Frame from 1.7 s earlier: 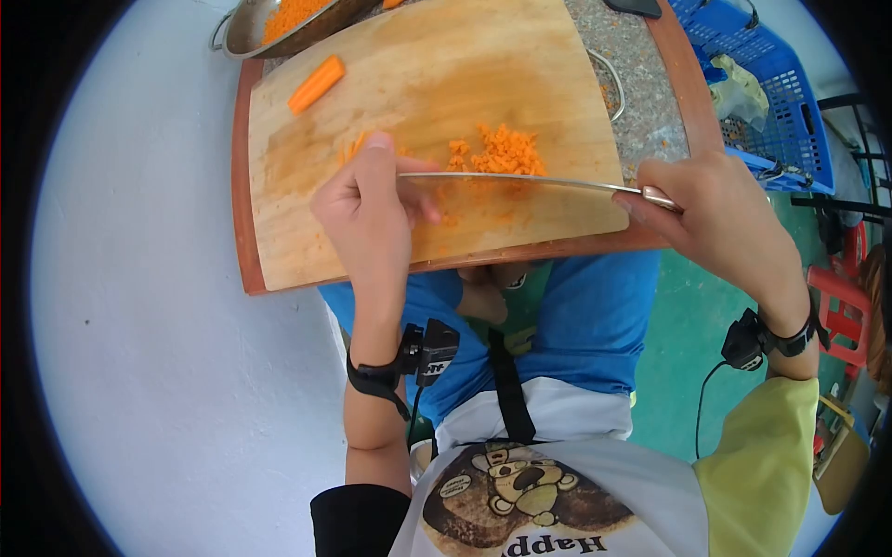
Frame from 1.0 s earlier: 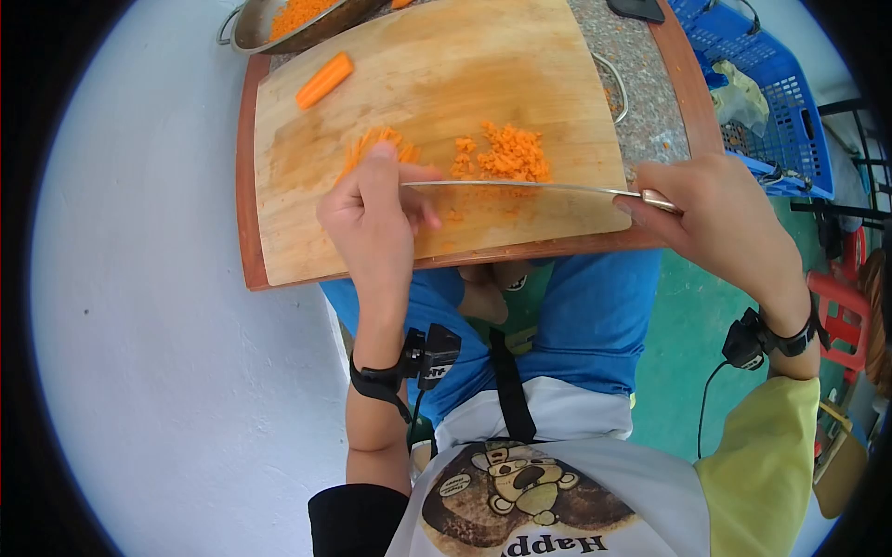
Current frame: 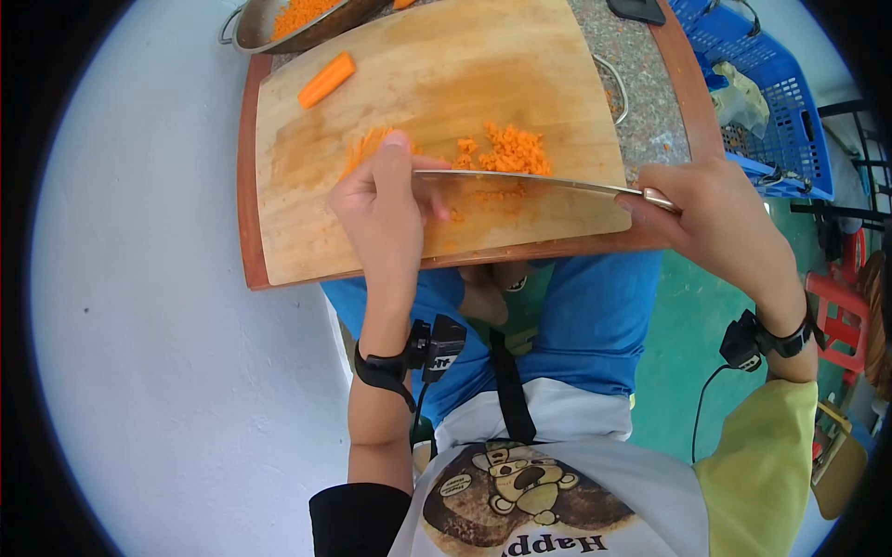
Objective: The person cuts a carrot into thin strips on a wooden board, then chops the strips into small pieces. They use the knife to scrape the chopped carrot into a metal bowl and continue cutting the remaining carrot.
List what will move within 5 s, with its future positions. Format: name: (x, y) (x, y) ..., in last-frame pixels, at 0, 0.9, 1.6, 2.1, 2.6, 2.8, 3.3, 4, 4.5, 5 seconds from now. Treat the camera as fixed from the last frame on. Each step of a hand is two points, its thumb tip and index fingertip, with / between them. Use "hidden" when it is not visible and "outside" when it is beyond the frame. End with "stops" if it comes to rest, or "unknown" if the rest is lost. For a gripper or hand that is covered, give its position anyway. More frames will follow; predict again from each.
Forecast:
steel cleaver with black handle: (544, 182) (550, 194) (516, 249) (526, 201) (555, 175) (557, 185) (560, 202) (559, 172) (560, 176) (573, 201)
left hand: (391, 132)/(434, 173) (396, 137)/(438, 177) (333, 190)/(378, 246) (366, 152)/(387, 208) (400, 120)/(435, 173) (399, 135)/(444, 184) (402, 160)/(446, 194) (405, 116)/(447, 160) (410, 115)/(449, 162) (411, 138)/(460, 184)
right hand: (635, 204)/(657, 198) (642, 218)/(662, 209) (609, 258)/(632, 248) (605, 212)/(655, 197) (642, 187)/(670, 179) (640, 205)/(670, 196) (651, 217)/(639, 193) (649, 196)/(659, 184) (646, 205)/(661, 196) (660, 227)/(667, 209)

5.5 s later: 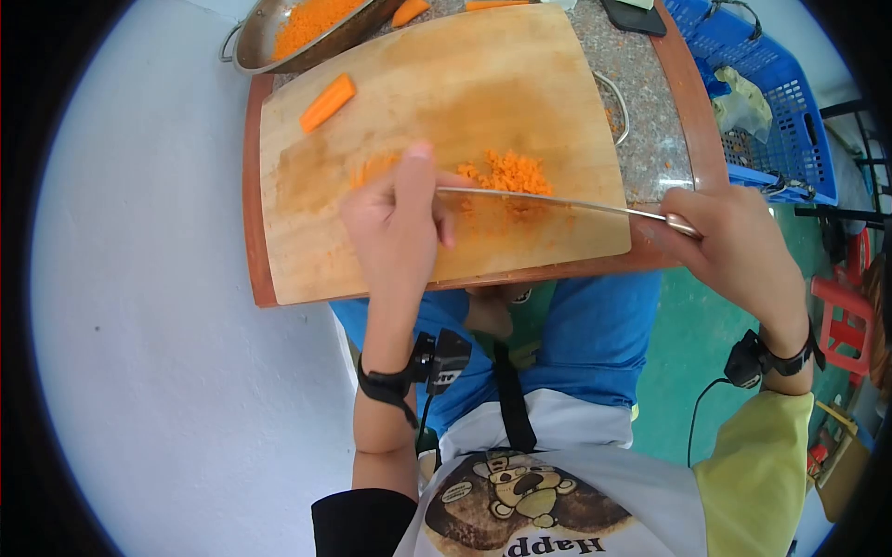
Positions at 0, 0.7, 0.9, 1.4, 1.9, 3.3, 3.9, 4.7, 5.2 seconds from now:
steel cleaver with black handle: (569, 205) (583, 227) (575, 187) (575, 193) (573, 205) (572, 196) (578, 206) (573, 229) (564, 234)
left hand: (417, 143)/(458, 192) (430, 154)/(469, 198) (435, 121)/(470, 170) (417, 121)/(460, 173) (425, 139)/(464, 188) (426, 128)/(459, 175) (432, 133)/(464, 181) (425, 159)/(456, 203) (410, 176)/(450, 213)
right hand: (656, 232)/(682, 228) (663, 245)/(670, 233) (657, 217)/(684, 213) (658, 220)/(682, 216) (657, 232)/(682, 230) (662, 226)/(682, 222) (664, 232)/(684, 233) (659, 248)/(681, 249) (655, 249)/(677, 247)

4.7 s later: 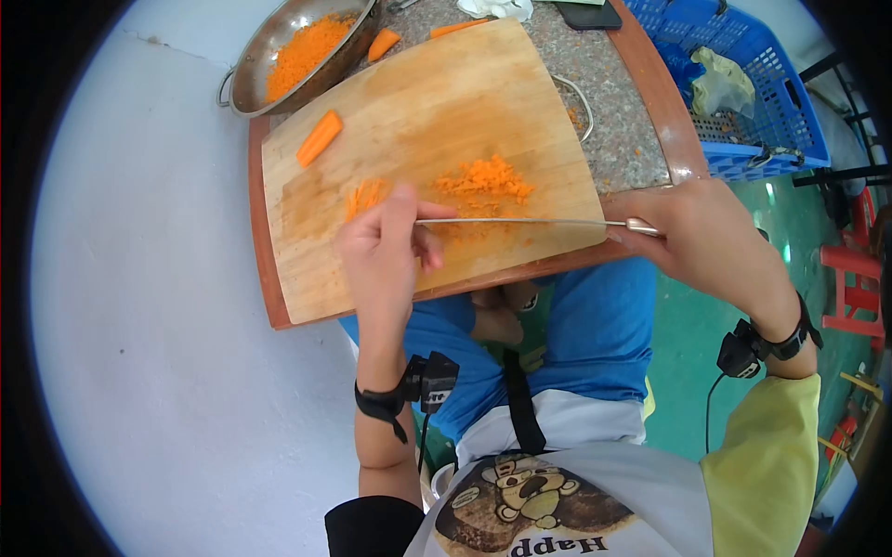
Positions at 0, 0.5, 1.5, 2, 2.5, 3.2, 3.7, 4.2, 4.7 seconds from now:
steel cleaver with black handle: (537, 223) (528, 229) (531, 226) (529, 238) (526, 245) (526, 241) (521, 249) (510, 135) (527, 185)
left hand: (399, 179)/(433, 214) (388, 195)/(428, 224) (394, 196)/(430, 223) (389, 211)/(426, 237) (385, 219)/(426, 242) (387, 220)/(427, 243) (382, 224)/(419, 246) (388, 111)/(420, 129) (405, 153)/(438, 171)
right hand: (624, 229)/(649, 227) (620, 230)/(643, 225) (621, 231)/(639, 225) (632, 240)/(612, 216) (632, 247)/(611, 220) (614, 242)/(636, 235) (604, 251)/(629, 240) (593, 144)/(616, 139) (612, 197)/(639, 187)

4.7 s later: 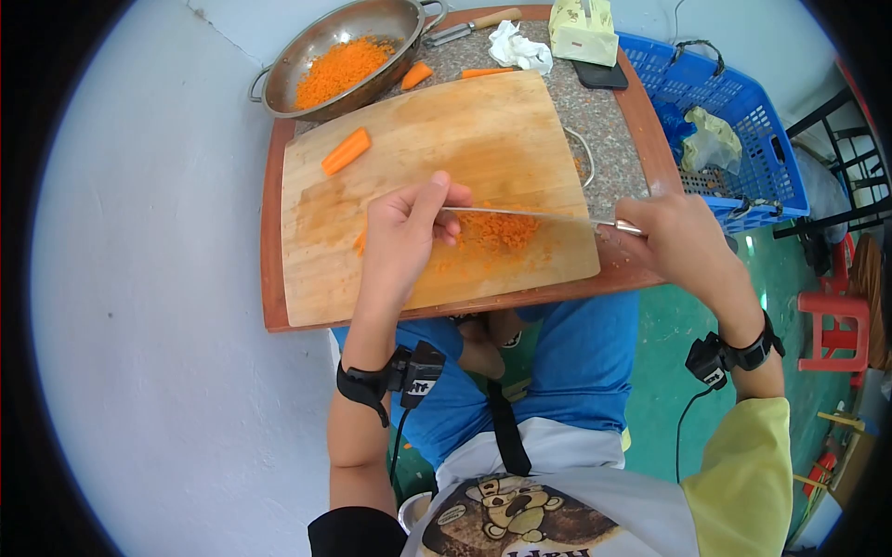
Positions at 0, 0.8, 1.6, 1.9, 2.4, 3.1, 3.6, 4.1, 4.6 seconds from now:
steel cleaver with black handle: (541, 217) (541, 220) (538, 223) (537, 219) (536, 201) (541, 201) (549, 216) (555, 228) (559, 241)
left hand: (442, 176)/(464, 197) (442, 181)/(463, 200) (435, 175)/(458, 203) (383, 188)/(380, 185) (401, 232)/(397, 218) (574, 289)/(506, 215) (574, 276)/(496, 202) (565, 253)/(479, 183) (542, 227)/(457, 171)
right hand: (610, 234)/(632, 227) (611, 235)/(632, 231) (606, 240)/(625, 237) (612, 242)/(630, 235) (612, 238)/(641, 239) (584, 285)/(601, 313) (585, 297)/(600, 334) (587, 311)/(591, 330) (589, 324)/(589, 333)

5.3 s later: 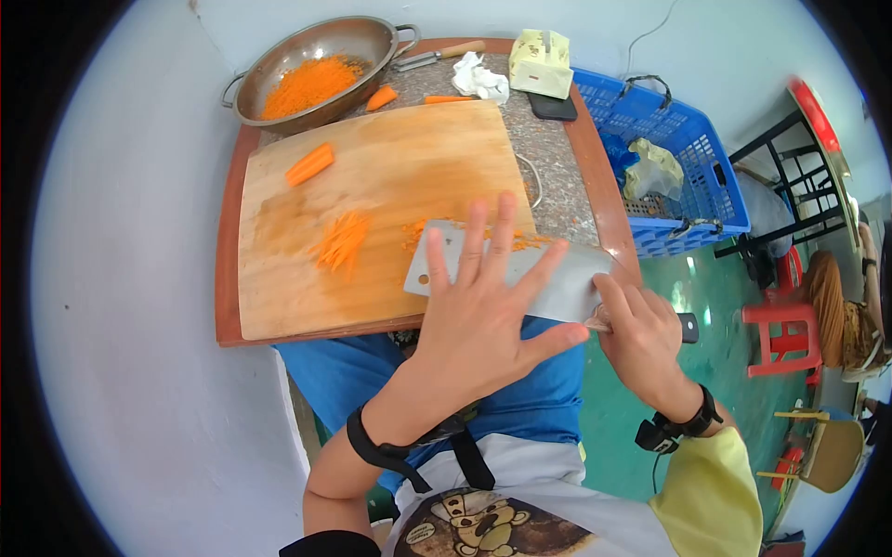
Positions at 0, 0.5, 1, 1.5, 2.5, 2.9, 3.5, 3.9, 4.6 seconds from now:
steel cleaver with black handle: (537, 276) (526, 283) (526, 280) (549, 267) (558, 199) (528, 210) (504, 202) (492, 229) (484, 236)
left hand: (581, 338)/(558, 244) (562, 296)/(526, 226) (490, 270)/(450, 218) (516, 303)/(484, 232) (414, 239)/(411, 232) (382, 251)/(377, 240) (337, 264)/(332, 254) (336, 285)/(332, 280) (372, 296)/(369, 289)
right hand: (604, 313)/(603, 280) (595, 306)/(591, 283) (611, 299)/(601, 274) (626, 297)/(621, 265) (618, 267)/(620, 263) (582, 264)/(592, 258) (560, 248)/(572, 246) (563, 263)/(563, 253) (564, 273)/(568, 262)

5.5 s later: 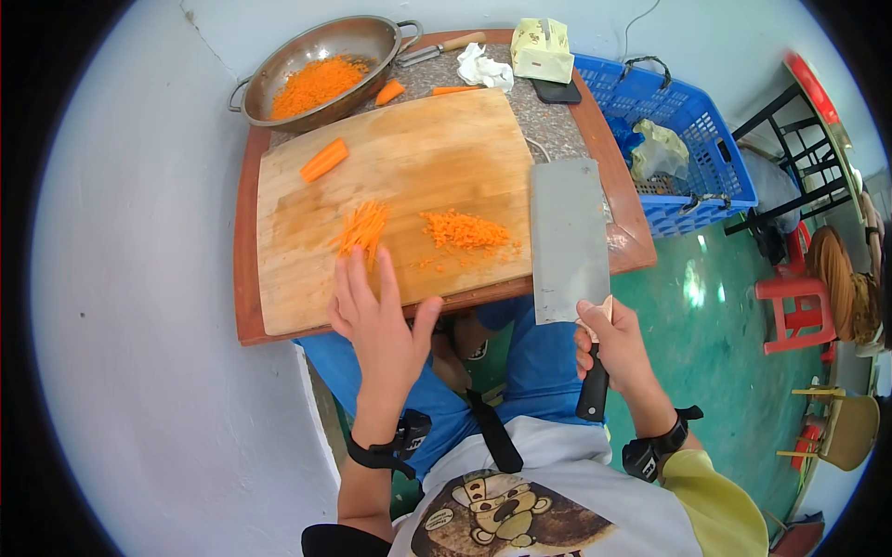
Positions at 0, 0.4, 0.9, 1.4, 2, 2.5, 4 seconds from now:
steel cleaver with black handle: (571, 253) (545, 253) (516, 251) (492, 249) (484, 251) (458, 72) (463, 112)
pile of diced carrot: (464, 231) (464, 231) (460, 230) (452, 234) (458, 233) (423, 50) (296, 87)
left hand: (427, 295)/(383, 255) (472, 301)/(409, 252) (466, 255)/(395, 209) unknown
right hand: (582, 301)/(583, 318) (555, 301)/(554, 314) (524, 299)/(525, 313) (501, 299)/(502, 313) (499, 301)/(501, 311) (503, 115)/(512, 139) (526, 134)/(540, 140)

